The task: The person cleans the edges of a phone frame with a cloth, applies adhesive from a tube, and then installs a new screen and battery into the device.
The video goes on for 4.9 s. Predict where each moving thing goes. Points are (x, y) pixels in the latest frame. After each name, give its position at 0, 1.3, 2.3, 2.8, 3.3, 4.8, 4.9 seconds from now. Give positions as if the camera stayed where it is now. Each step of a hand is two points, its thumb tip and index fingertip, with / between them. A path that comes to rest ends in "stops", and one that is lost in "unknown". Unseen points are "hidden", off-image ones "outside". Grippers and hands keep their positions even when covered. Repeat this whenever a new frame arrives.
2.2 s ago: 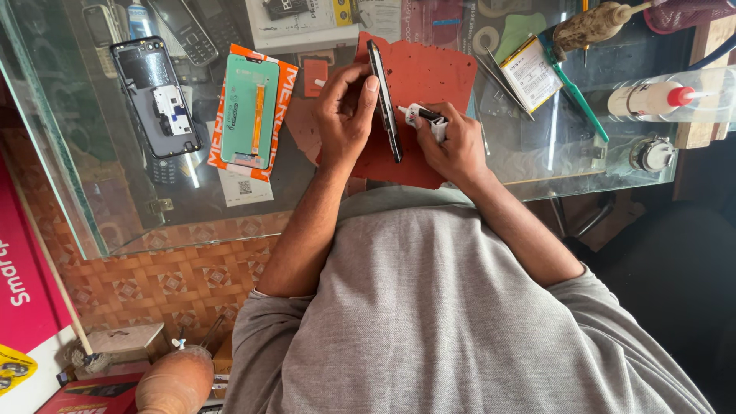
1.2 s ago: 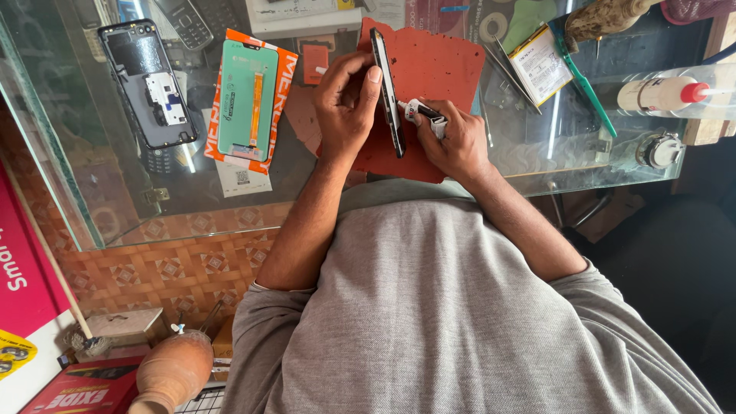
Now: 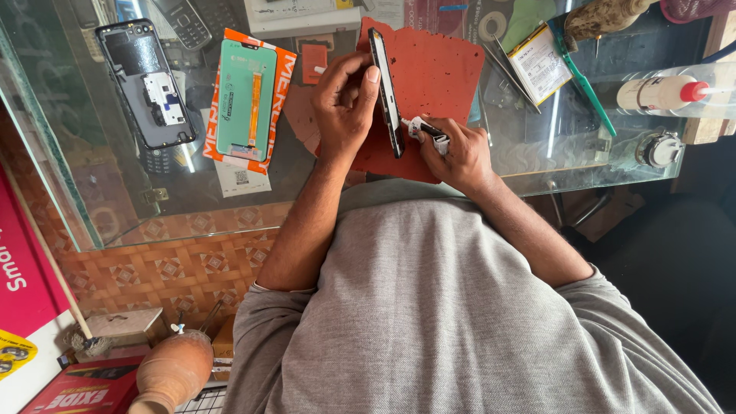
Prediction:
phone frame with silver inner plate: (385, 93) (384, 93) (379, 88) (368, 81) stops
black and white adhesive tube: (428, 131) (432, 150) (448, 144) (437, 149) stops
left hand: (372, 70)/(373, 61) (371, 70)/(371, 59) (362, 68)/(364, 55) (334, 77)/(337, 64) stops
right hand: (422, 134)/(427, 122) (426, 151)/(427, 137) (445, 146)/(438, 139) (431, 151)/(435, 144) stops

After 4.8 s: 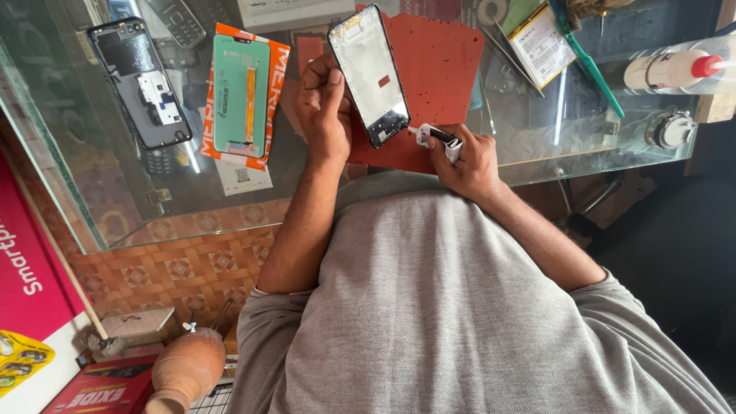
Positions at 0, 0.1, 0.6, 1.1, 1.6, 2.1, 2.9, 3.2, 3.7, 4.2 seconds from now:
black and white adhesive tube: (438, 139) (437, 140) (441, 139) (441, 138) (442, 136) (442, 130) (475, 76) (502, 78) (495, 104) (522, 91)
red rubber work mat: (417, 94) (417, 94) (417, 94) (417, 94) (417, 94) (417, 94) (404, 102) (406, 109) (412, 110) (418, 107)
left hand: (335, 76)/(337, 60) (335, 76)/(337, 60) (336, 75)/(338, 60) (336, 75)/(339, 62) (336, 75)/(338, 60) (336, 74)/(339, 60) (319, 82)/(330, 55) (308, 88)/(329, 57) (267, 98)/(332, 64) (273, 100)/(333, 65)
right hand: (431, 139)/(436, 132) (431, 140)/(436, 133) (434, 138)/(438, 131) (433, 136)/(438, 129) (435, 135)/(440, 128) (436, 132)/(442, 126) (497, 95)/(469, 56) (496, 78)/(501, 97) (511, 117)/(472, 96) (518, 84)/(516, 94)

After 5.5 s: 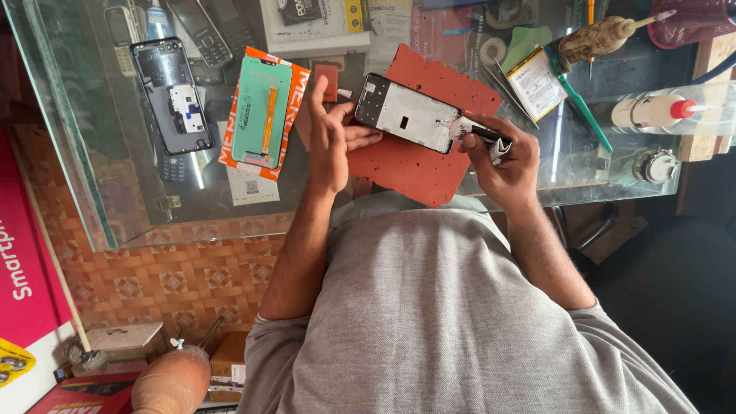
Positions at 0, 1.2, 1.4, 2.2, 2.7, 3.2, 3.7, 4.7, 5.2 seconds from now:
black and white adhesive tube: (483, 135) (434, 189) (422, 181) (473, 167) (472, 178) (482, 186) (515, 187) (489, 197) (498, 203)
left hand: (325, 115)/(320, 77) (383, 194)/(381, 193) (370, 186)/(369, 186) (379, 123)/(376, 97) (415, 178)/(413, 171) (381, 178)/(377, 192) (444, 201)/(437, 169) (445, 192)/(435, 165) (434, 181)/(426, 177)
right hand: (465, 135)/(468, 116) (449, 192)/(415, 172) (429, 185)/(403, 165) (454, 170)/(460, 146) (451, 188)/(457, 159) (472, 182)/(505, 162) (496, 188)/(507, 161) (468, 195)/(480, 167) (477, 203)/(489, 177)

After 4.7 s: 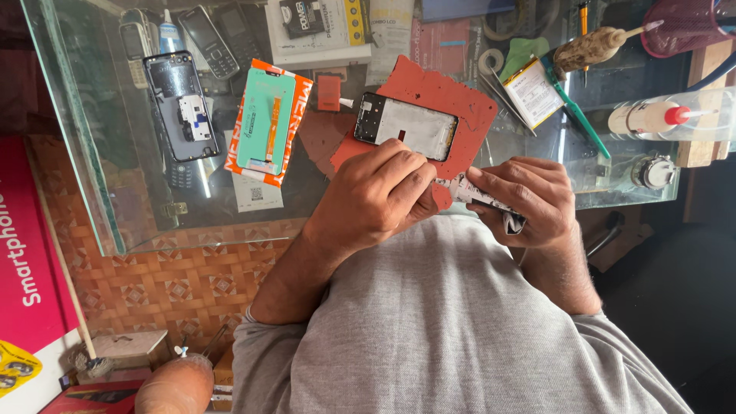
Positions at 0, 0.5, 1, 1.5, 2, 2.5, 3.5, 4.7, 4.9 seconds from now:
black and white adhesive tube: (483, 199) (492, 205) (510, 153) (493, 144) (480, 151) (453, 135) (469, 129) (448, 122) (448, 123)
left hand: (439, 194)/(428, 168) (428, 183)/(419, 179) (374, 128)/(346, 156) (324, 126)/(355, 121) (329, 125)/(348, 131) (335, 131)/(332, 114) (390, 148)/(384, 86) (392, 154)/(391, 104) (392, 153)/(392, 104)
right hand: (463, 198)/(473, 170) (471, 206)/(482, 179) (504, 155)/(494, 137) (483, 144)/(478, 132) (468, 152)/(461, 139) (444, 139)/(436, 131) (464, 128)/(452, 128) (441, 122)/(445, 117) (442, 122)/(447, 119)

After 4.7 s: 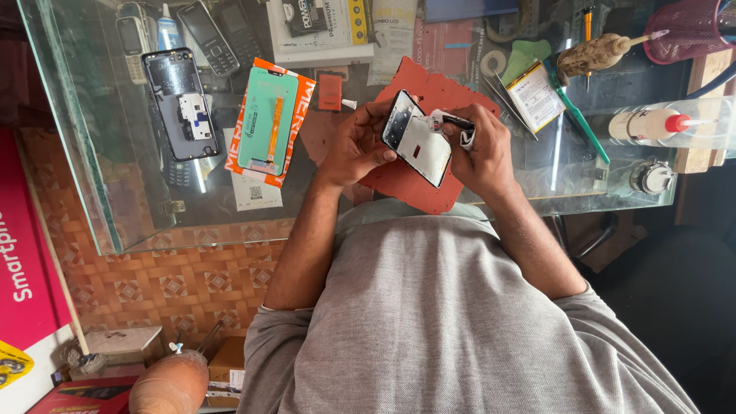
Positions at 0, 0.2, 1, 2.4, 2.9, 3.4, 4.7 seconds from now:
black and white adhesive tube: (453, 124) (453, 126) (467, 131) (475, 170) (477, 151) (483, 148) (471, 129)
right hand: (446, 124)/(450, 119) (447, 125)/(452, 121) (463, 129)/(467, 131) (467, 164)/(473, 169) (469, 147)/(474, 149) (473, 144)/(481, 147) (460, 126)/(470, 129)

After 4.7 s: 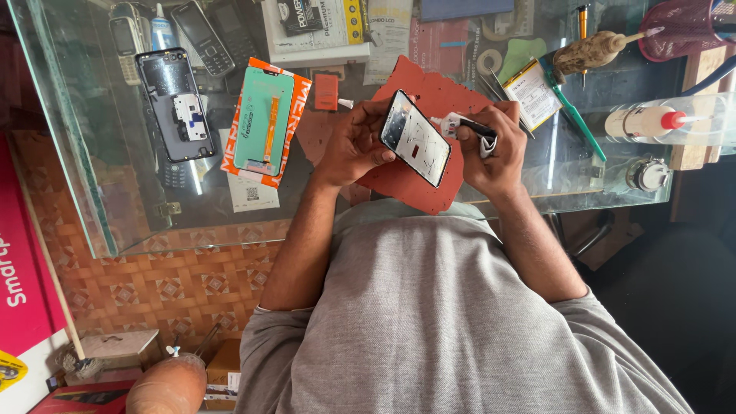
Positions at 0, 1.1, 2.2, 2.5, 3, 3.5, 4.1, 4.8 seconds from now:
phone frame with silver inner plate: (415, 138) (413, 133) (388, 126) stops
black and white adhesive tube: (469, 129) (490, 129) (410, 204) (309, 211) (277, 204) (357, 204) (389, 198) (400, 180)
small white tube cap: (346, 103) (346, 103) (346, 103) (346, 103) (373, 151) (407, 211) (432, 206) (419, 183)
left hand: (393, 155)/(393, 104) (390, 144)/(390, 103) (446, 211)/(438, 176) (324, 191)/(310, 182) (296, 180)/(290, 180) (377, 194)/(362, 196) (411, 185)/(392, 187) (404, 161)/(391, 169)
right hand: (458, 126)/(468, 129) (485, 124)/(488, 126) (439, 185)/(412, 200) (388, 163)/(390, 150) (321, 143)/(311, 130) (397, 213)/(390, 202) (423, 202)/(417, 190) (427, 188)/(419, 176)

